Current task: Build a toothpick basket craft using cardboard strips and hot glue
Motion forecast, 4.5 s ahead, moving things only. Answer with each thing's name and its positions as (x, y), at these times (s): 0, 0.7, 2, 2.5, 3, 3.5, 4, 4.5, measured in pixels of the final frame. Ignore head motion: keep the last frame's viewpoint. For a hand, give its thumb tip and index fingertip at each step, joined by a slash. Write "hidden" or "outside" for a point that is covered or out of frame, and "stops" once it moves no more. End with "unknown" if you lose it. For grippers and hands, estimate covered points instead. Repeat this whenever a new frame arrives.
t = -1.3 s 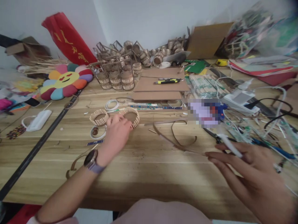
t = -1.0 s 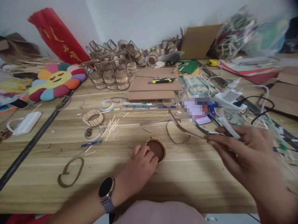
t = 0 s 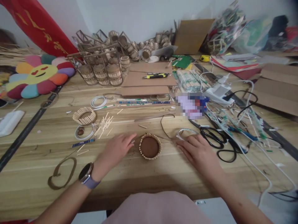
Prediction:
toothpick basket with cardboard base: (150, 146) (150, 146) (153, 143) (153, 145) (136, 144) (125, 143) stops
cardboard strip with white tape pieces: (165, 139) hidden hidden (132, 140) (146, 133) (144, 129) (150, 141) (151, 141)
thin roll of white double-sided tape: (187, 135) (174, 146) (176, 146) (174, 145) (183, 141) (191, 148) (193, 154) (197, 153)
left hand: (133, 142)/(136, 135) (143, 156)/(143, 158) (162, 155)/(157, 158) (164, 160)/(159, 157) (136, 155)/(136, 159) (156, 143)/(156, 144) (182, 153)/(182, 152) (185, 152)/(183, 154)
right hand: (179, 145)/(176, 143) (162, 158)/(161, 158) (167, 155)/(164, 157) (166, 151)/(166, 157) (173, 146)/(173, 148) (191, 155)/(185, 146) (197, 161)/(189, 152) (202, 162)/(194, 156)

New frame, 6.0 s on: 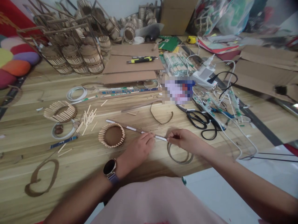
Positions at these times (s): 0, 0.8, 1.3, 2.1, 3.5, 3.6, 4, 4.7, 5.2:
cardboard strip with white tape pieces: (141, 131) (140, 131) (140, 131) (140, 132) (139, 131) (139, 131) (140, 130) (139, 128) (128, 119)
thin roll of white double-sided tape: (180, 151) (181, 152) (181, 151) (182, 151) hidden hidden hidden (181, 134) (173, 107)
right hand: (167, 139)/(172, 143) (169, 139)/(170, 143) (169, 139)/(170, 144) (167, 138)/(170, 143) (176, 139)/(173, 144) (177, 140)/(173, 144) (180, 139)/(172, 133) (180, 144)/(179, 142) (172, 117)/(169, 119)

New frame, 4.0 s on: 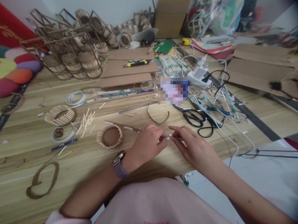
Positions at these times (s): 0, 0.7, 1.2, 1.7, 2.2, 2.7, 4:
cardboard strip with white tape pieces: (137, 130) (135, 128) (124, 119) (123, 120) (149, 129) (141, 125) (122, 120)
thin roll of white double-sided tape: hidden (176, 132) (168, 107) (143, 102) stops
black scissors: (191, 116) (191, 116) (191, 116) (191, 116) (191, 116) (191, 116) (144, 146)
left hand: (164, 139)/(165, 143) (161, 135)/(163, 142) (152, 128)/(159, 126) (144, 135)/(145, 136) (146, 134)/(148, 135) (145, 134)/(144, 128) (127, 129)/(122, 114)
right hand: (174, 137)/(167, 132) (175, 142)/(173, 139) (167, 116)/(164, 118) (141, 105)/(141, 108) (165, 128)/(167, 135) (150, 141)/(150, 148) (139, 149)/(139, 141)

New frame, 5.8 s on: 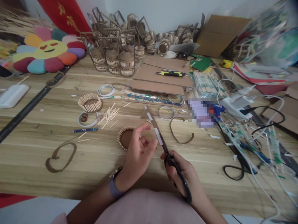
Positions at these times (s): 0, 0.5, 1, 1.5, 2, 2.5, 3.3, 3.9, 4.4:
cardboard strip with white tape pieces: (155, 128) (152, 134) (154, 134) (156, 135) (157, 136) (155, 138) (157, 140) (157, 145) (158, 146)
black scissors: (173, 165) (173, 170) (174, 171) (175, 171) (174, 172) (173, 173) (175, 172) (175, 175) (175, 175)
left hand: (155, 138)/(150, 128) (156, 139)/(152, 152) (159, 141)/(154, 154) (161, 146)/(156, 157) (162, 143)/(158, 158) (157, 140)/(153, 153) (160, 145)/(157, 158) (155, 137)/(153, 148) (156, 140)/(154, 150)
right hand: (168, 167)/(161, 161) (170, 178)/(161, 167) (170, 177)/(162, 169) (172, 175)/(164, 169) (171, 176)/(165, 170) (171, 178)/(163, 170) (173, 174)/(163, 170) (174, 178)/(166, 175) (172, 175)/(165, 173)

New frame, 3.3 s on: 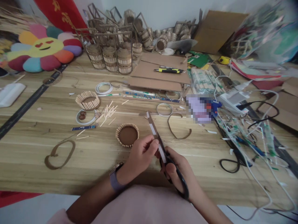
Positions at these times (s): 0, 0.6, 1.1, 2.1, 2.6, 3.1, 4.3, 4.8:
cardboard strip with white tape pieces: (155, 135) (155, 140) (156, 141) (156, 143) (159, 145) (161, 146) (160, 149) (163, 151)
black scissors: (171, 164) (171, 166) (171, 166) (171, 166) (171, 164) (174, 163) (172, 163) (177, 166)
left hand: (158, 140)/(154, 153) (152, 133)/(151, 143) (154, 136)/(152, 145) (154, 136)/(150, 147) (157, 139)/(153, 149) (158, 138)/(154, 150) (156, 139)/(153, 151) (156, 137)/(152, 147)
right hand: (169, 167)/(161, 164) (171, 170)/(164, 169) (169, 168)/(163, 167) (170, 170)/(163, 167) (170, 166)/(161, 163) (172, 165)/(167, 165) (168, 166)/(164, 164) (173, 173)/(170, 170)

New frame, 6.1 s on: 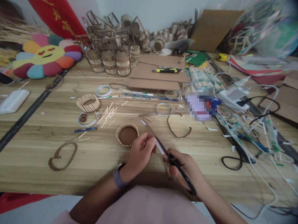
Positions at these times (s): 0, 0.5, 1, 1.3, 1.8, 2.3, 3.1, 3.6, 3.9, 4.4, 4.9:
cardboard strip with white tape pieces: (159, 146) (161, 149) (162, 151) (163, 154) (163, 156) (164, 157) (165, 159) (163, 159) (163, 161) (164, 161) (165, 166)
left hand: (155, 138)/(152, 147) (157, 141)/(153, 150) (158, 141)/(154, 151) (160, 144)/(156, 152) (153, 135)/(151, 145) (154, 137)/(152, 148) (153, 134)/(151, 142) (155, 136)/(152, 144) (158, 139)/(154, 146) (158, 138)/(154, 147) (157, 137)/(154, 149)
right hand: (168, 168)/(170, 167) (169, 169)/(170, 165) (167, 170)/(166, 165) (168, 165)/(163, 161) (163, 164)/(172, 167) (162, 163)/(167, 166) (169, 166)/(167, 165) (162, 162)/(164, 164) (163, 164)/(164, 164) (160, 161)/(166, 165) (166, 164)/(163, 162)

